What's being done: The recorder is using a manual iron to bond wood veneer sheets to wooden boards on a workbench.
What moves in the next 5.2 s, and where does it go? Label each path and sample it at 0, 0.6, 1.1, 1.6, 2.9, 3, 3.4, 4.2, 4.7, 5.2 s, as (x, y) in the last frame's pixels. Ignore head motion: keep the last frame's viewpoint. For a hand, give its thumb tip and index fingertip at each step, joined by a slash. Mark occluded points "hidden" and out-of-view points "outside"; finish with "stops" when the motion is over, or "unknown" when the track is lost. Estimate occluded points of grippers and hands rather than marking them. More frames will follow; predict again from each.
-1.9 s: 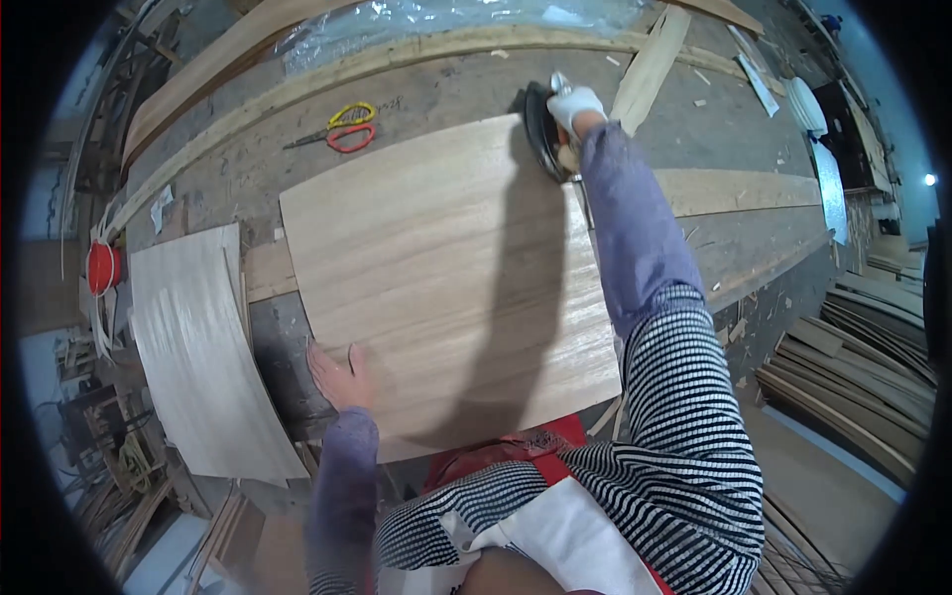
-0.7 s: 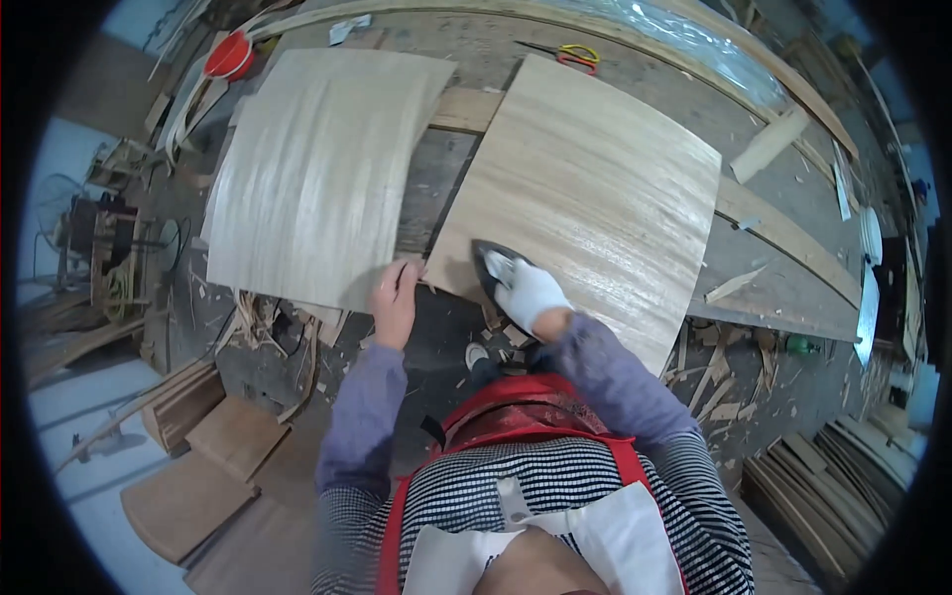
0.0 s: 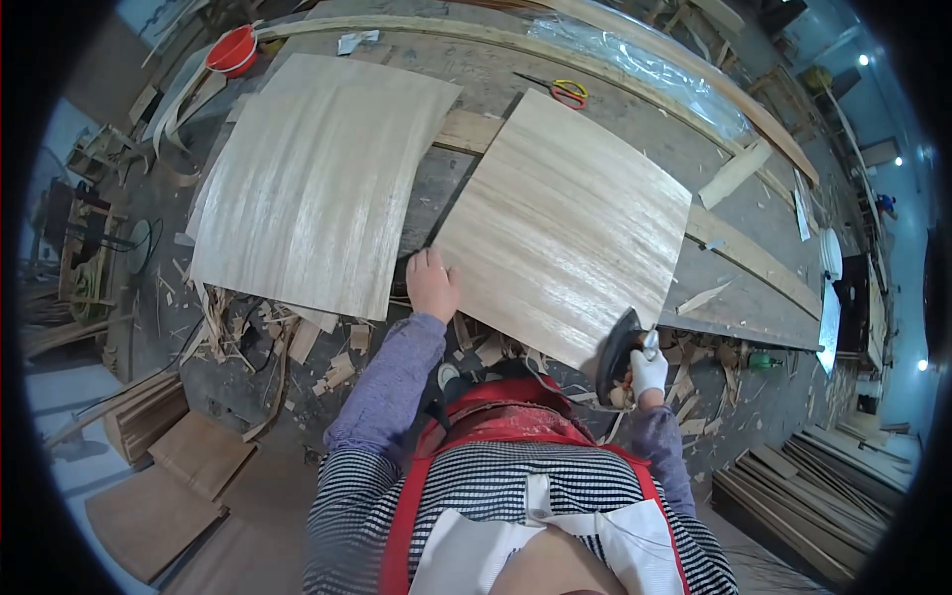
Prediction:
black clothes iron: (622, 357) (478, 295) (455, 292) (501, 259) (526, 145) (505, 184) (564, 239) (538, 134) (629, 151) (601, 215)
square veneered wooden board: (573, 226) (593, 235) (593, 235) (589, 227) (590, 221) (588, 218) (594, 220) (615, 196) (616, 200) (603, 211)
left hand: (455, 272)/(439, 251) (416, 307)/(428, 307) (413, 313)/(435, 317) (462, 299)/(462, 301) (454, 311)/(455, 312) (453, 309)/(454, 310) (449, 303)/(445, 309) (511, 239)/(486, 206) (505, 241)/(479, 208) (499, 232)/(483, 208)
right hand: (634, 349)/(635, 346) (491, 297)/(498, 291) (466, 286)/(475, 282) (510, 242)/(514, 240) (528, 123)/(527, 127) (509, 166)/(507, 168) (578, 226)/(580, 225) (542, 111)/(537, 108) (634, 138)/(633, 144) (610, 202)/(609, 203)

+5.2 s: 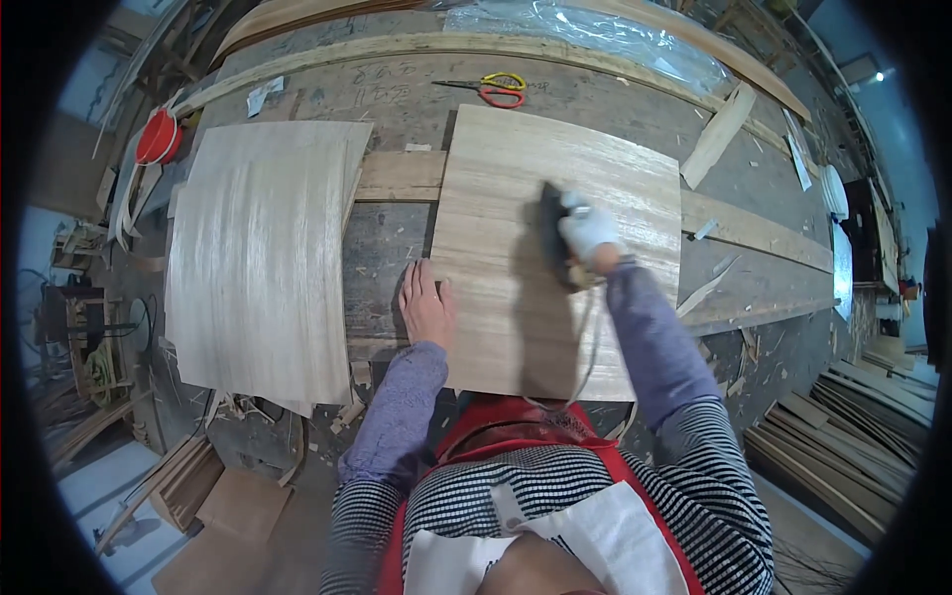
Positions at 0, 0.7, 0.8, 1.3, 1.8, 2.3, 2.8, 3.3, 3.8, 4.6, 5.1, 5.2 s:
black clothes iron: (562, 235) (527, 294) (533, 296) (526, 292) (462, 350) (592, 388) (576, 313) (593, 322) (535, 250) (556, 144) (582, 120) (661, 143)
square veneered wooden board: (556, 245) (558, 255) (557, 253) (557, 261) (558, 268) (565, 274) (579, 260) (575, 253) (585, 251) (569, 235) stops
right hand: (570, 219)/(571, 218) (539, 268)/(549, 267) (541, 267)/(551, 266) (540, 269)/(549, 270) (465, 335)/(471, 327) (592, 365)/(591, 362) (559, 315)/(560, 312) (582, 339)/(586, 331) (509, 260)/(508, 259) (540, 141)/(540, 142) (560, 122)/(557, 123) (637, 129)/(636, 135)

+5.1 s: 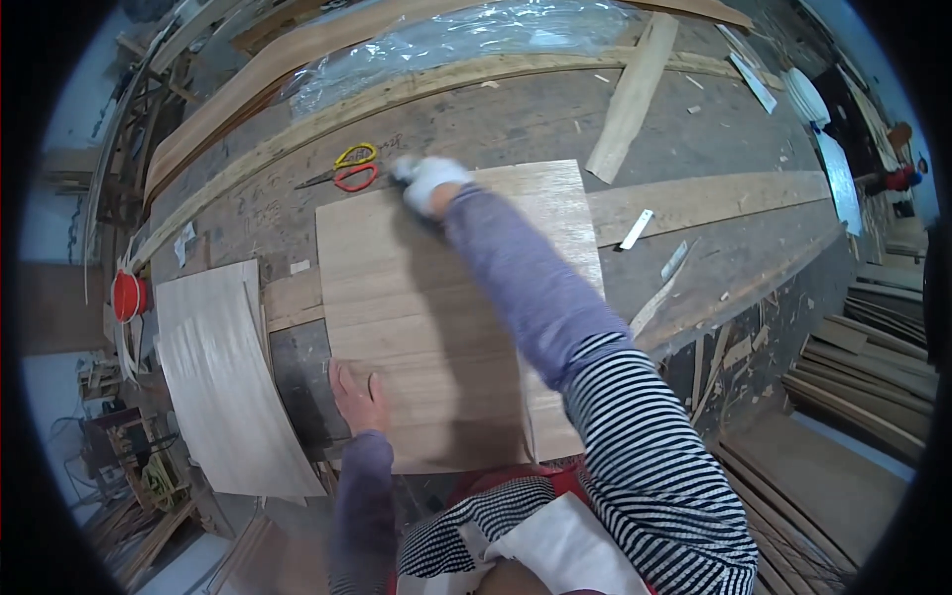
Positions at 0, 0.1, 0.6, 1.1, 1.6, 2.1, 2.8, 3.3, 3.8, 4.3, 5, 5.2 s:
black clothes iron: (416, 190) (524, 169) (587, 355) (620, 442) (686, 259) (722, 110) (718, 124) stops
square veneered wooden board: (461, 312) (466, 311) (469, 326) (481, 319) (485, 291) (483, 277) (485, 280) (479, 286) (475, 295) (479, 297) (475, 285) (474, 284)
small shiny metal scraper blade: (637, 229) (637, 229) (637, 229) (637, 229) (637, 229) (637, 229) (637, 229) (652, 225) (633, 256) (630, 256) (581, 205) (566, 190)
left hand: (376, 377)/(346, 363) (381, 371)/(351, 357) (380, 366)/(350, 355) (439, 351)/(408, 331) (485, 313)/(454, 288) (490, 319)/(459, 289) (498, 319)/(464, 287) (486, 316)/(462, 288) (424, 328)/(398, 309) (366, 341)/(341, 335) (373, 317)/(340, 309) (375, 318)/(341, 310)
right hand: (417, 186)/(422, 182) (514, 149)/(521, 152) (600, 332)/(605, 324) (621, 424)/(627, 414) (688, 255)/(678, 241) (707, 120)/(718, 114) (692, 150)/(703, 144) (641, 229)/(660, 228) (626, 254)/(632, 256) (628, 254)/(634, 254) (572, 198)/(579, 202) (507, 210)/(512, 213)

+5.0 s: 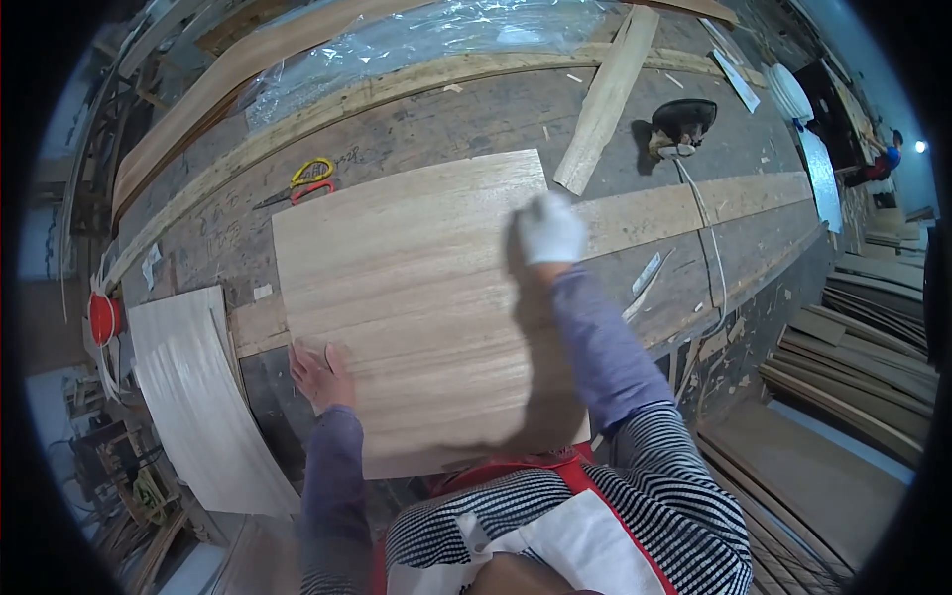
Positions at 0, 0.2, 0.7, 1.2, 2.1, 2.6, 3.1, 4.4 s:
square veneered wooden board: (428, 309) (427, 308) (416, 313) (408, 315) (430, 330) (428, 319) (428, 319) (429, 329)
small shiny metal scraper blade: (533, 222) (516, 208) (474, 172) (486, 230) (508, 337) (384, 371) (283, 394) (663, 235)
left hand: (331, 348)/(298, 342) (333, 349)/(299, 343) (338, 349)/(301, 344) (338, 355)/(299, 346) (336, 397)/(310, 377) (349, 500)/(328, 479) (359, 484)/(345, 463) (308, 381)/(311, 391)
right hand: (523, 215)/(531, 218) (456, 231)/(461, 233) (469, 175)/(476, 174) (392, 193)/(401, 196) (508, 335)/(516, 333) (354, 394)/(357, 388) (307, 391)/(307, 388) (566, 306)/(576, 299)

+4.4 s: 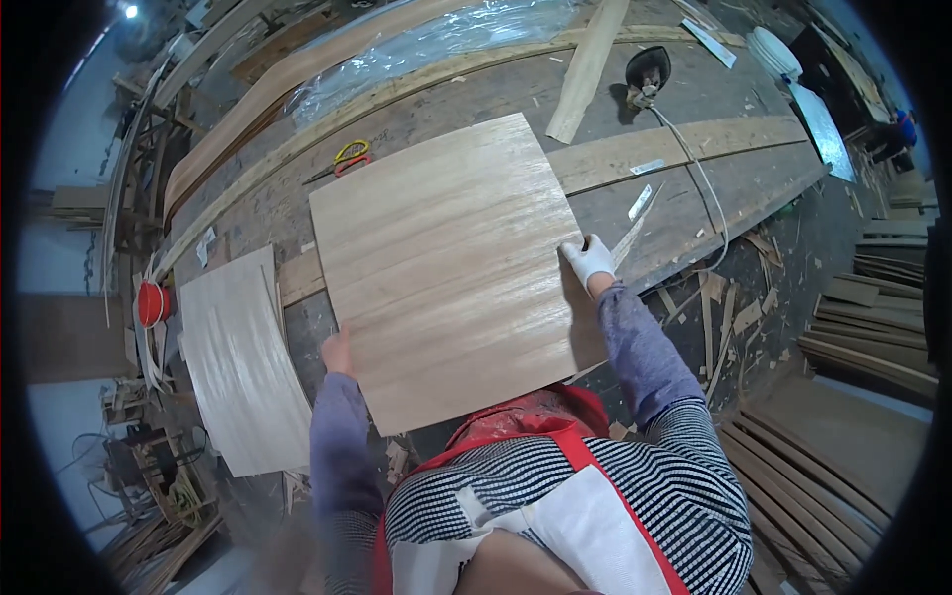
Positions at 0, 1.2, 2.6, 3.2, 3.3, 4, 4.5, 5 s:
black clothes iron: (646, 74) (646, 74) (646, 74) (646, 74) (646, 74) (651, 70) (612, 162) (447, 206)
square veneered wooden board: (454, 268) (240, 248) (350, 145) (371, 122) (374, 123) (380, 98) (379, 114) (309, 143)
left hand: (344, 327)/(346, 340) (223, 436)/(210, 419) (272, 323)/(275, 324) (208, 74)/(194, 81) (209, 77)/(194, 93) (206, 66)/(200, 85) (243, 46)/(218, 77) (230, 53)/(201, 85)
right hand: (576, 241)/(586, 237) (527, 220)/(524, 208) (564, 132)/(546, 139) (566, 134)/(554, 140) (570, 136)/(561, 142) (629, 85)/(637, 88) (614, 156)/(618, 159) (494, 216)/(509, 203)

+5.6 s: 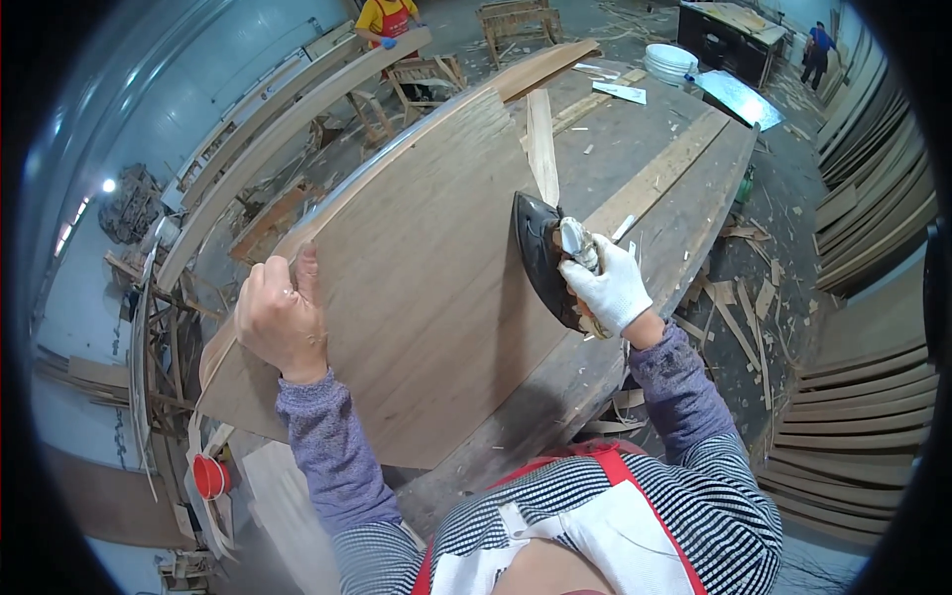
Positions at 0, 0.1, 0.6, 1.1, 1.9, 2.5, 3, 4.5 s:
black clothes iron: (555, 262) (565, 251) (560, 252) (557, 260) (508, 253) (547, 207) (526, 250) (396, 479)
square veneered wooden board: (409, 290) (413, 289) (417, 286) (417, 291) (397, 300) (400, 297) (377, 335) (357, 381)
left hand: (315, 246)/(288, 287) (316, 244)/(290, 284) (317, 243)/(290, 285) (316, 249)/(290, 290) (313, 249)/(289, 289) (316, 249)/(290, 289) (317, 245)/(297, 275) (196, 374)/(212, 372)
right hand: (567, 263)/(572, 255) (573, 254)/(580, 242) (570, 263)/(574, 242) (569, 276)/(570, 249) (533, 271)/(536, 246) (560, 208)/(563, 194) (547, 241)/(545, 225) (448, 454)/(449, 438)

